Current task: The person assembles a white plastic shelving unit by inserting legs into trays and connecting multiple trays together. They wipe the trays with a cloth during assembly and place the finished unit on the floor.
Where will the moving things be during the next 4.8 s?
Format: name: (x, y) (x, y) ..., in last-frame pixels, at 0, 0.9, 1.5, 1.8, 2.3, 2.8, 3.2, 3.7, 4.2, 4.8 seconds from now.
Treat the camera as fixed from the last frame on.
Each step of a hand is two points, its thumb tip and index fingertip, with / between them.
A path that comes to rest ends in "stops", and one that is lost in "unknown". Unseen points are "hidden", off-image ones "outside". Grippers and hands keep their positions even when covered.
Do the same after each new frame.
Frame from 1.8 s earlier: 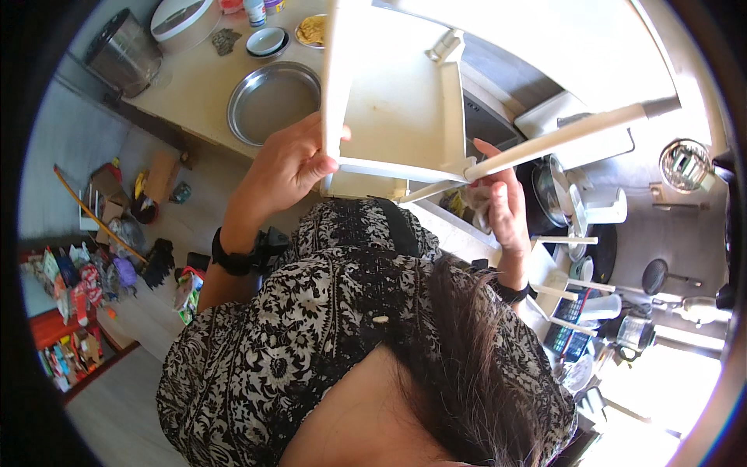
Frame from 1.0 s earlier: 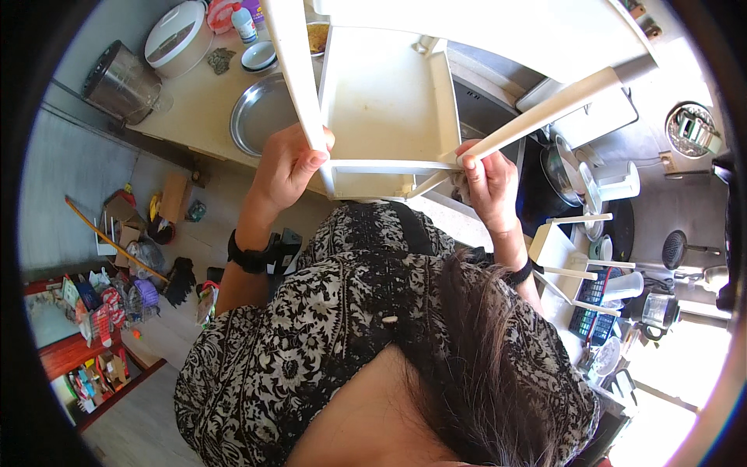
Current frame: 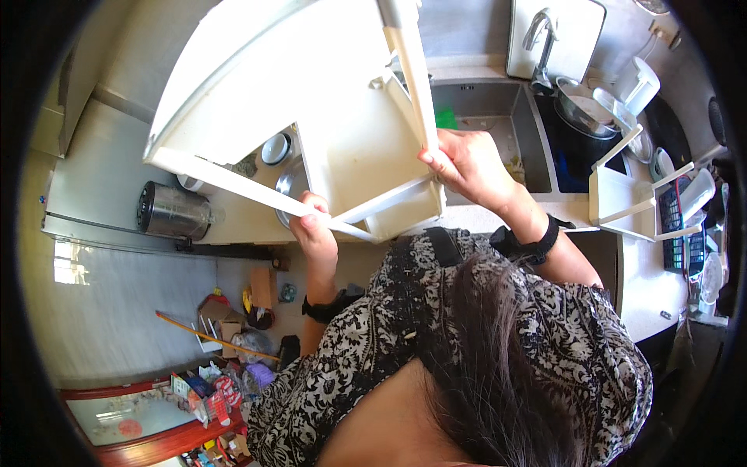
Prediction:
white three-tier plastic shelving unit: (338, 123) (225, 146) (181, 175) (184, 187) (187, 207) (163, 240) (175, 225) (157, 220) (150, 249) (150, 240)
small grayish wiping cloth: hidden hidden outside (228, 29) (203, 127) (170, 171) (220, 98) (137, 85) (190, 63) outside
left hand: (301, 220)/(318, 218) (107, 271)/(83, 175) (158, 261)/(145, 223) (171, 259)/(152, 235) (171, 274)/(165, 244) (166, 302)/(155, 275) (173, 294)/(168, 265) (162, 293)/(158, 262) (165, 295)/(151, 270) (160, 296)/(153, 270)
right hand: (417, 156)/(430, 155) (371, 231)/(393, 198) outside (244, 31)/(240, 37) (204, 108)/(189, 138) (180, 166)/(160, 184) (207, 94)/(199, 99) (134, 75)/(129, 61) (167, 73)/(166, 57) outside

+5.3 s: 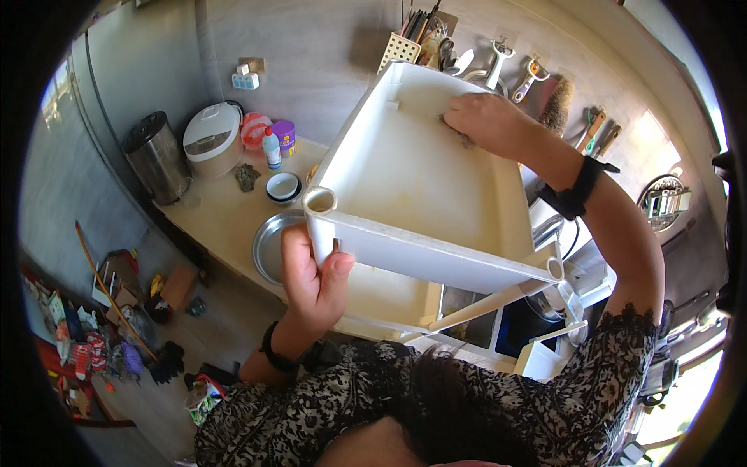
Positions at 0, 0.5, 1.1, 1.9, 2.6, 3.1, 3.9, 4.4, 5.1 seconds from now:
white three-tier plastic shelving unit: (418, 222) (405, 222) (407, 226) (415, 225) (398, 210) (387, 206) (422, 197) stops
small grayish wiping cloth: (460, 132) (442, 231) (403, 185) (456, 189) (506, 237) (531, 229) (490, 308) (517, 328) (475, 188)
left hand: (344, 258)/(327, 225) (333, 260)/(317, 228) (329, 259)/(313, 228) (343, 249)/(327, 221) (355, 227)/(335, 200) (339, 192)/(326, 171) (623, 399)/(633, 386) (611, 386)/(612, 361) (456, 239)/(453, 252)
right hand: (467, 127)/(459, 124) (470, 241)/(438, 239) (391, 174)/(360, 154) (487, 178)/(462, 172) (537, 236)/(539, 236) (557, 213)/(553, 207) (491, 295)/(488, 295) (522, 314)/(520, 315) (474, 162)/(473, 157)

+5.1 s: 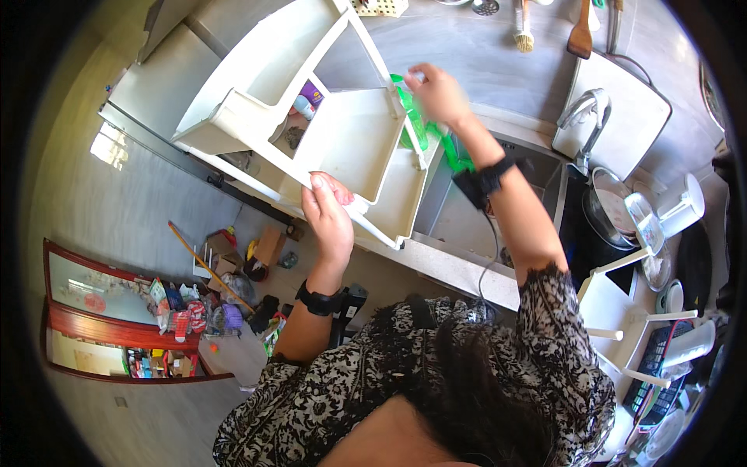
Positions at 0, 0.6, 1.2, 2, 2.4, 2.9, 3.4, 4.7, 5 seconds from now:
white three-tier plastic shelving unit: (321, 134) (315, 138) (319, 141) (360, 122) (361, 130) (323, 131) (271, 145) (281, 142) (271, 155)
small grayish wiping cloth: (425, 107) (399, 106) (415, 118) (425, 184) (425, 201) (351, 192) (280, 215) (302, 218) (302, 220)
left hand: (311, 177)/(332, 191) (309, 179)/(328, 190) (315, 191)/(335, 191) (298, 151)/(302, 153) (285, 154)/(299, 155) (229, 158)/(249, 150) (222, 221)/(237, 213) (251, 204)/(247, 197) (255, 213)/(254, 206)
right hand: (405, 77)/(413, 72) (374, 70)/(386, 72) (381, 78)/(397, 81) (417, 150)/(413, 149) (411, 151)/(400, 159) (329, 157)/(330, 146) (261, 179)/(272, 180) (289, 189)/(293, 194) (287, 196)/(290, 199)

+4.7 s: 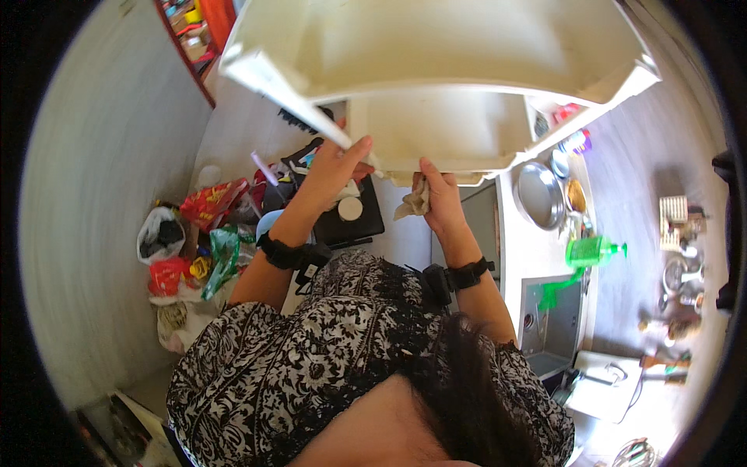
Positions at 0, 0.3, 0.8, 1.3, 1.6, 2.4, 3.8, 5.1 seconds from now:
white three-tier plastic shelving unit: (438, 93) (414, 92) (432, 86) (423, 130) (416, 134) (440, 152) (427, 217) (432, 225)
white plastic tray with four legs: (558, 398) (558, 398) (558, 398) (558, 398) (558, 398) (539, 383) (603, 317) (616, 254)
small grayish wiping cloth: (413, 201) (410, 200) (418, 209) (418, 233) (416, 232) (501, 367) (636, 350) (590, 281)
left hand: (370, 142)/(355, 121) (359, 152)/(353, 136) (340, 181)/(339, 156) (309, 99)/(317, 88) (305, 92)/(314, 88) (373, 95)/(377, 97) (388, 220)/(381, 203) (477, 207)/(472, 204)
right hand: (423, 159)/(418, 163) (412, 163)/(407, 164) (421, 176)/(417, 178) (414, 206)/(407, 206) (414, 201)/(405, 201) (514, 359)/(519, 378) (655, 351)/(654, 338) (613, 270)/(600, 270)

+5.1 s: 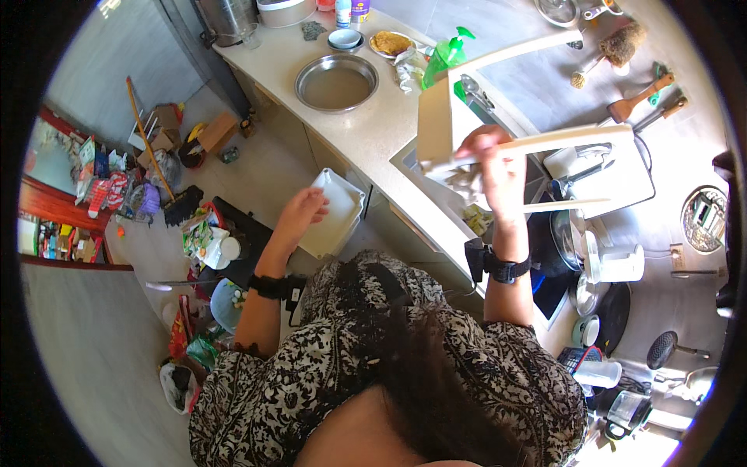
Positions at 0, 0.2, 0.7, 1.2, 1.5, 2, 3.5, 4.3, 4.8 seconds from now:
white plastic tray with four legs: (455, 128) (519, 174) (391, 183) (375, 203) (358, 276) (367, 309) (332, 253) (339, 303) (398, 281)
small grayish wiping cloth: (463, 180) (448, 216) (394, 239) (408, 154) (383, 216) (416, 224) (414, 227) hidden hidden
left hand: (320, 194)/(325, 190) (359, 172)/(356, 159) (339, 194)/(331, 168) (330, 197)/(317, 183) (351, 230)/(336, 207) (362, 243)/(347, 217) (320, 209)/(310, 188) (352, 239)/(345, 219) (375, 230)/(360, 210)
right hand: (483, 143)/(472, 156) (419, 192)/(424, 196) (384, 242)/(377, 215) (415, 165)/(417, 148) (383, 225)/(381, 207) (417, 230)/(416, 215) (416, 228)/(420, 228) (370, 307)/(363, 286) (419, 279)/(419, 268)

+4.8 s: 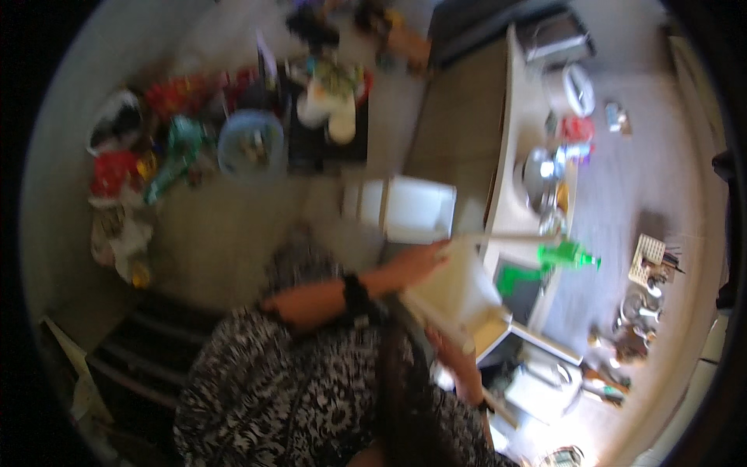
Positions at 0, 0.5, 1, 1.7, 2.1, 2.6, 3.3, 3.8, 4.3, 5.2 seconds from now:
white plastic tray with four legs: (461, 298) (488, 313) (457, 294) (456, 244) (376, 170) (413, 212) (432, 232) (472, 253) (468, 236) (509, 280)
small grayish wiping cloth: hidden hidden (455, 334) (453, 304) (451, 316) (453, 308) (483, 296) (502, 299) (482, 303) (500, 332)
left hand: (454, 263)/(455, 241) (474, 279)/(472, 252) (442, 261)/(442, 242) (421, 223)/(414, 207) (324, 182)/(328, 175) (361, 211)/(364, 206) (395, 246)/(392, 236) (412, 245)/(409, 231) (409, 208)/(406, 191) (442, 277)/(432, 257)
right hand: (432, 340)/(440, 332) (448, 321)/(440, 318) (456, 329)/(457, 335) (465, 305)/(453, 305) (460, 307)/(455, 309) (465, 299)/(457, 300) (490, 289)/(490, 278) (529, 288)/(515, 270) (498, 289)/(503, 266) (527, 326)/(518, 310)

